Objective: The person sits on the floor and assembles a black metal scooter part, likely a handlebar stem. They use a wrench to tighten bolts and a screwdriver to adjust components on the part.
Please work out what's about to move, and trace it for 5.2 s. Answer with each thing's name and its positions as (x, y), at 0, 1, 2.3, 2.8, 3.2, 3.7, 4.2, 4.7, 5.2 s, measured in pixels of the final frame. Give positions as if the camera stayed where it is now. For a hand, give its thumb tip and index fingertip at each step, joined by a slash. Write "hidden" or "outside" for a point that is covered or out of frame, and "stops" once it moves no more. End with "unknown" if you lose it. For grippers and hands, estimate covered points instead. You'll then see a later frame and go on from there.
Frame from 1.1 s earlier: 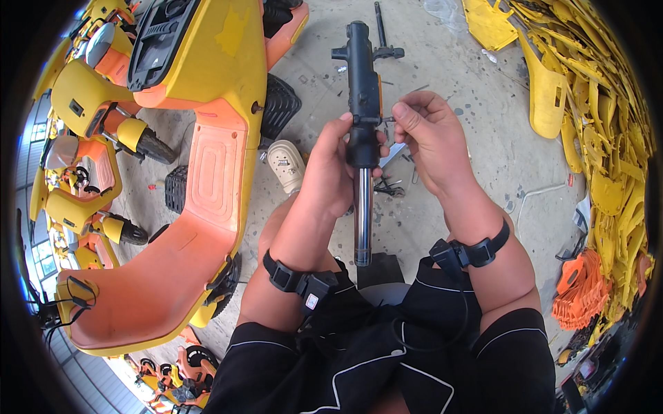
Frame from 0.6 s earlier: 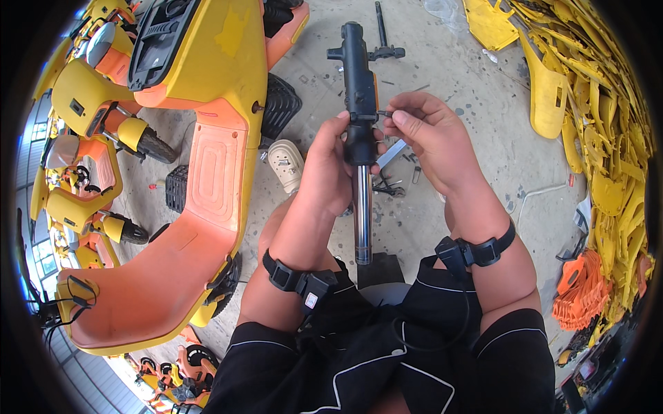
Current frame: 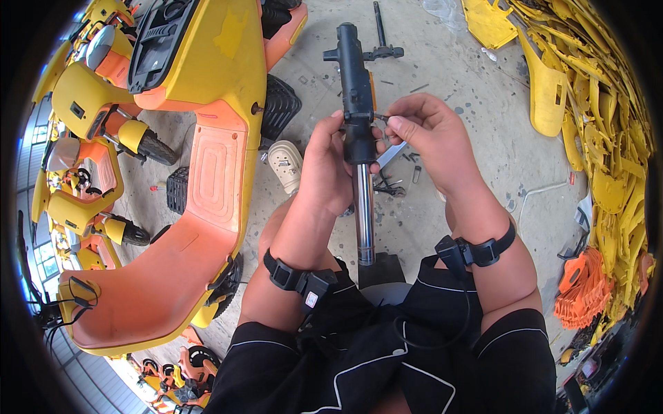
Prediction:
black and chrome scooter fork leg: (358, 129) (362, 137) (356, 140) (355, 141) (356, 141) (357, 140) (357, 144) (325, 132) (332, 151)
small dark bolt: (381, 117) (393, 129) (379, 129) (379, 130) (379, 132) (383, 131) (374, 129) hidden hidden
left hand: (330, 110)/(373, 123) (348, 119)/(369, 127) (338, 119)/(367, 133) (339, 120)/(367, 134) (340, 120)/(369, 134) (340, 119)/(367, 133) (338, 114)/(371, 136) (309, 103)/(334, 114) (320, 119)/(344, 136)
right hand: (394, 119)/(392, 110) (399, 132)/(398, 123) (385, 141)/(386, 126) (386, 141)/(388, 128) (386, 141)/(389, 131) (391, 136)/(396, 129) (380, 127)/(381, 121) (407, 194)/(410, 194) (401, 180)/(409, 180)

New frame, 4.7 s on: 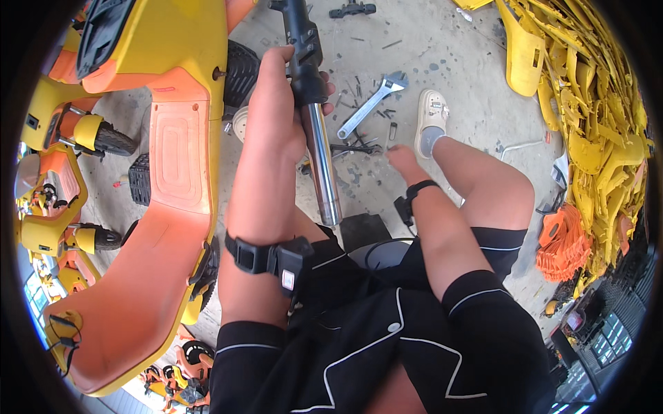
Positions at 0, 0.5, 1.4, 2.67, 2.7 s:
black and chrome scooter fork leg: (308, 83) (317, 105) (362, 99) (300, 95) (298, 96)
thin metal bolt: hidden hidden (417, 48) (340, 75) (337, 73)
left hand: (290, 50)/(318, 63) (302, 69)/(328, 88) (356, 96)/(399, 81) (337, 103)/(324, 68) (337, 104)/(322, 67)
right hand: (385, 152)/(387, 152) (377, 138)/(385, 138) (419, 53)/(403, 40) (355, 78)/(348, 75) (354, 78)/(346, 75)

